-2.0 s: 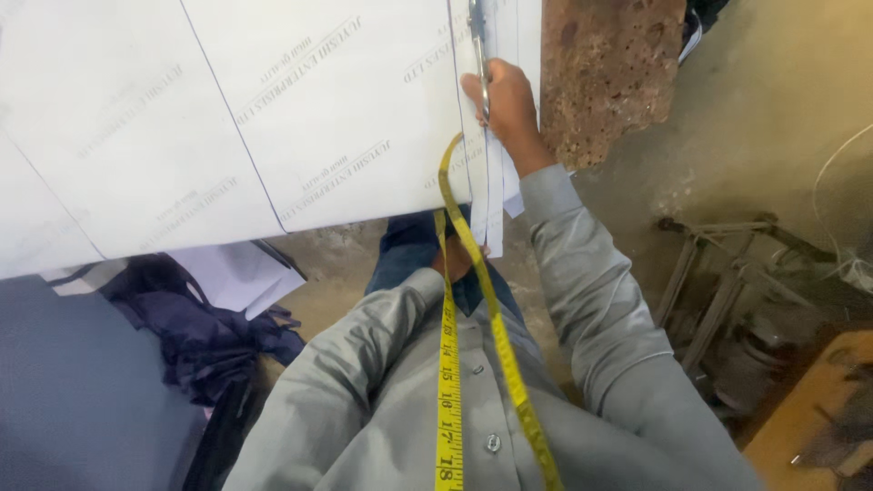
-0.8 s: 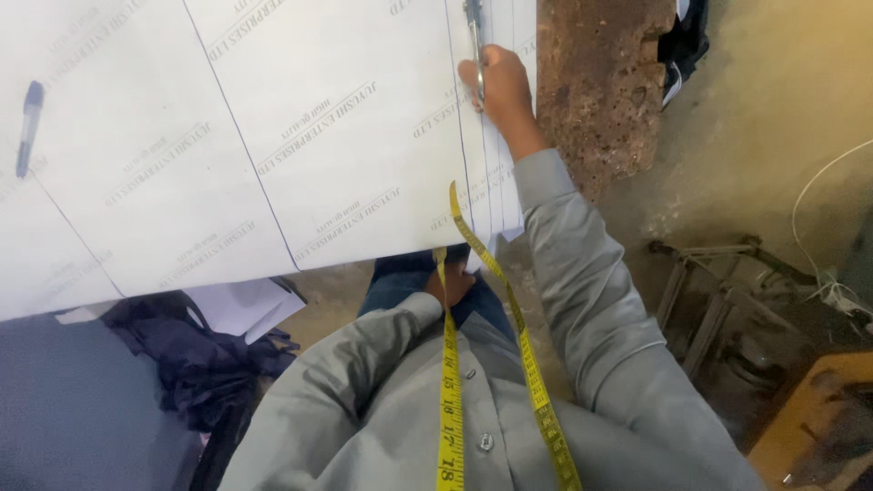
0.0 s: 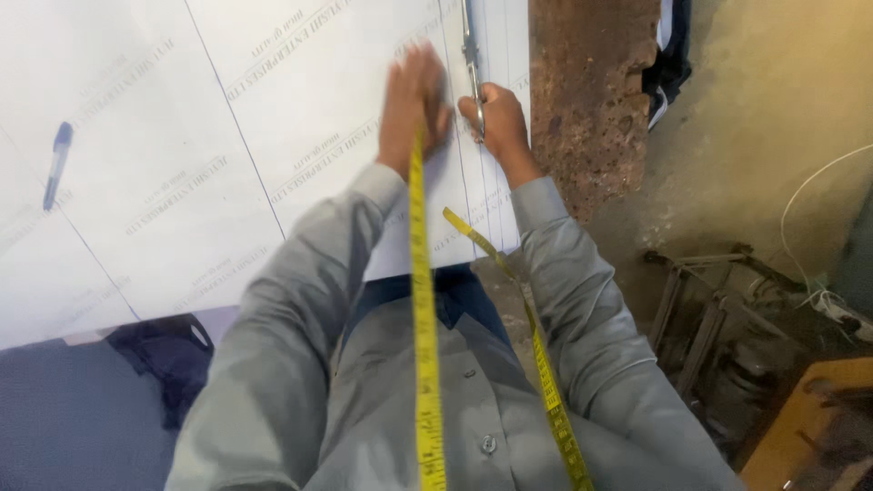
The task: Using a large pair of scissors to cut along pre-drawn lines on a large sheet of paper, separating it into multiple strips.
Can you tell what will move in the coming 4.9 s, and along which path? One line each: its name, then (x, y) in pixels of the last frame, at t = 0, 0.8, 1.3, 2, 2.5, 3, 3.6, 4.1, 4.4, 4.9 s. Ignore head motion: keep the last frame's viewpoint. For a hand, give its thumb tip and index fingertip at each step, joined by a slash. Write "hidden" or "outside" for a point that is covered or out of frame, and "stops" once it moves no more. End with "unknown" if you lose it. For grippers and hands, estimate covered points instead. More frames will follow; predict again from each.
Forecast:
large metal scissors: (471, 57) (467, 12) (466, 17) outside outside outside outside outside outside outside
left hand: (448, 112)/(437, 52) (488, 164)/(478, 116) (488, 167)/(480, 119) (487, 165)/(480, 117) (483, 166)/(477, 121) (484, 164)/(477, 120) (483, 164)/(478, 121) (484, 166)/(478, 118) stops
right hand: (466, 111)/(483, 120) (451, 66)/(471, 86) (452, 69)/(470, 84) (453, 25)/(463, 37) outside outside outside outside outside outside/(457, 12)

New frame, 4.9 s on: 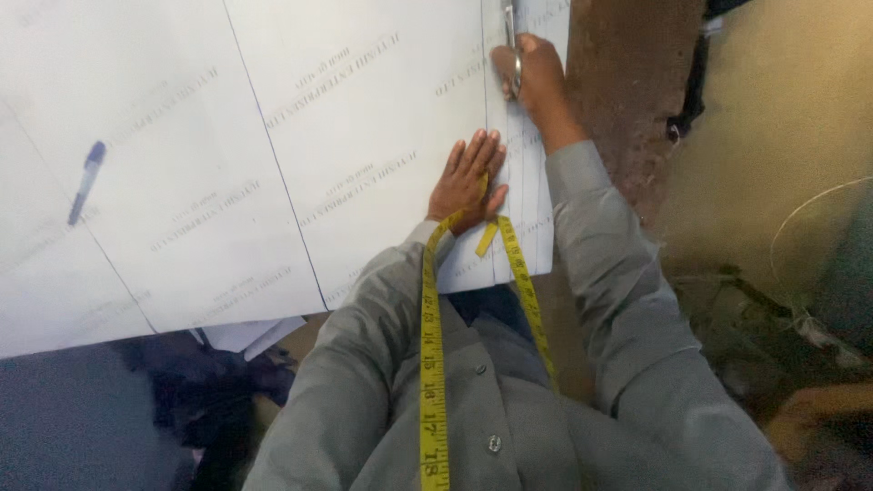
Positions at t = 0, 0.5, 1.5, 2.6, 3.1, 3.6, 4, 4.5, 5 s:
large metal scissors: (510, 22) (533, 230) (596, 296) (555, 336) (535, 308) (534, 310) (534, 309) (533, 306) (532, 300)
white paper strip: hidden hidden (505, 226) (525, 255) stops
left hand: (508, 196)/(508, 150) (516, 227)/(513, 212) (524, 277)/(504, 273) (544, 316)/(538, 316) (531, 308)/(526, 300) (535, 290)/(524, 304) (536, 289)/(526, 299) stops
right hand: (488, 46)/(496, 59) (524, 270)/(536, 274) (580, 349)/(582, 352) (579, 385)/(570, 377) (527, 356)/(533, 349) (525, 357)/(533, 351) (528, 353)/(533, 352) (529, 355)/(537, 357) (529, 349)/(533, 346)

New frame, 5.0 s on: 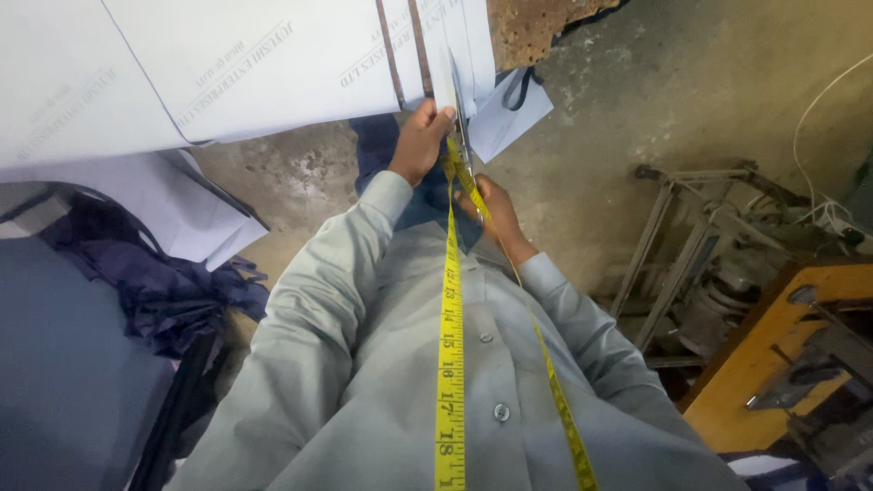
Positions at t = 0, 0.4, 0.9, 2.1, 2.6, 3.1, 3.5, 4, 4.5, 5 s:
large metal scissors: (462, 136) (462, 136) (460, 115) (452, 74) (444, 29) outside outside outside outside outside
white paper strip: (436, 57) (436, 57) (436, 55) (433, 45) (430, 34) (430, 23) (432, 19) (438, 62) (435, 31) (433, 0)
right hand: (459, 201)/(467, 199) (461, 196)/(468, 197) (452, 166)/(462, 170) (461, 124)/(456, 136) (449, 87)/(443, 95) (436, 41)/(437, 55) (430, 42)/(445, 59) outside/(439, 7) outside outside

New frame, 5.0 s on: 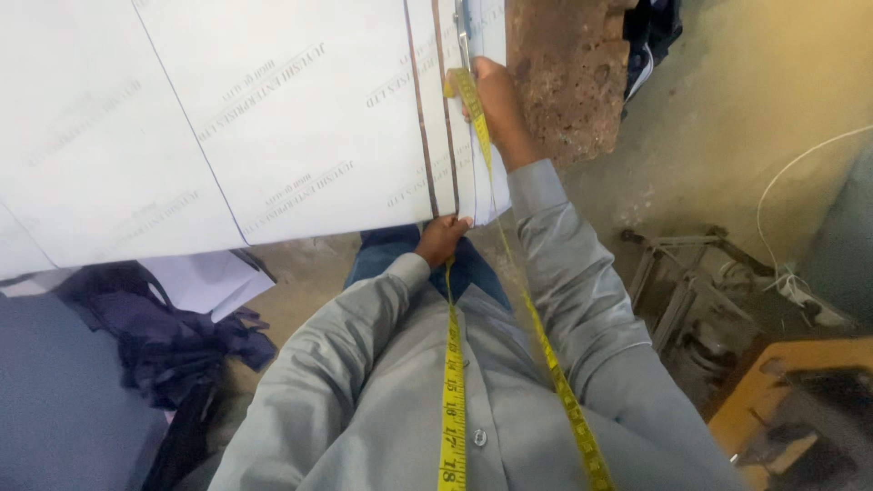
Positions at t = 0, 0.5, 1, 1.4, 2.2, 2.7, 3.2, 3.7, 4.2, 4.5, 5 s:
large metal scissors: (461, 27) (461, 3) outside outside outside outside outside outside outside outside outside
white paper strip: (460, 130) (460, 120) (457, 99) (457, 91) outside stops
left hand: (473, 223)/(477, 235) (474, 223)/(477, 233) (474, 224)/(474, 232) (472, 227)/(476, 234) (428, 44)/outside (464, 83)/(461, 30) (462, 86)/(468, 42) stops
right hand: (445, 76)/(451, 86) (450, 63)/(463, 76) (441, 17)/(466, 38) outside outside outside outside outside outside outside outside

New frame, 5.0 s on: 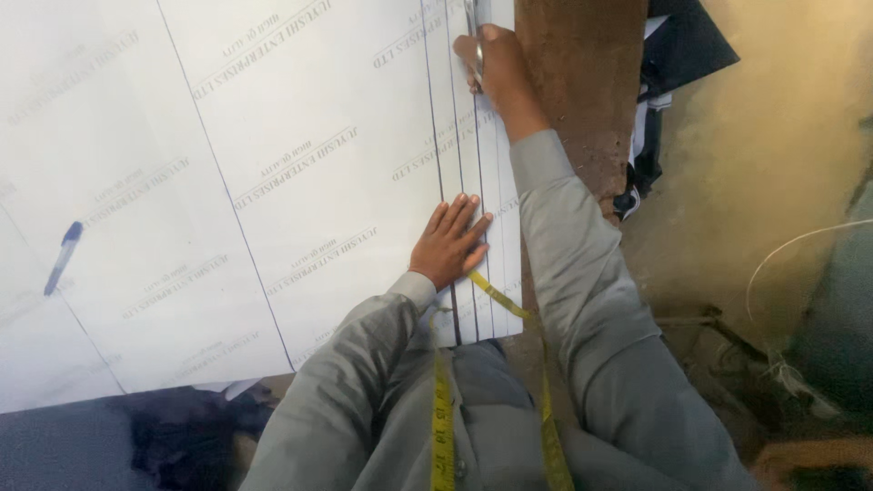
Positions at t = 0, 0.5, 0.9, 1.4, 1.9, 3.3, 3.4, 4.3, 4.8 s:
large metal scissors: (472, 19) (472, 6) (473, 11) (498, 213) (541, 331) (523, 388) (519, 379) (514, 371) (511, 368)
white paper strip: (495, 170) (495, 170) (495, 170) (495, 170) (495, 170) (480, 260) stops
left hand: (487, 252)/(491, 223) (487, 252)/(492, 223) (488, 252)/(491, 221) (493, 249)/(494, 219) (503, 319)/(515, 296) (519, 375)/(521, 370) (522, 378)/(524, 370) (524, 385)/(517, 378) (524, 381)/(523, 371)
right hand: (457, 47)/(492, 55) (454, 30)/(464, 43) (470, 39)/(482, 46) (485, 274)/(500, 276) (533, 378)/(541, 380) (537, 436)/(535, 429) (529, 429)/(531, 420) (510, 408)/(512, 407) (507, 411)/(510, 407)

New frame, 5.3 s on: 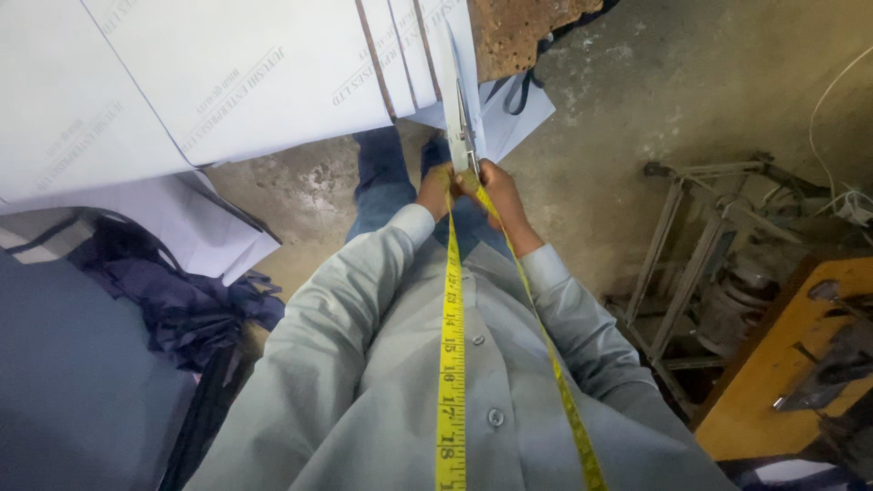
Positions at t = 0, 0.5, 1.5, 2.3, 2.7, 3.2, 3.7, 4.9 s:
large metal scissors: (467, 134) (461, 107) (451, 54) outside outside outside outside outside
white paper strip: (453, 82) (451, 78) (451, 87) (461, 111) (461, 87) (460, 77) (458, 70) (455, 37)
left hand: (466, 172)/(475, 166) (446, 149)/(460, 160) (486, 179)/(480, 171) (484, 180)/(486, 173) (478, 182)/(481, 170) stops
right hand: (472, 183)/(470, 185) (472, 153)/(462, 162) (443, 107)/(459, 105) (430, 58)/(444, 77) (419, 3)/(427, 21) outside outside outside

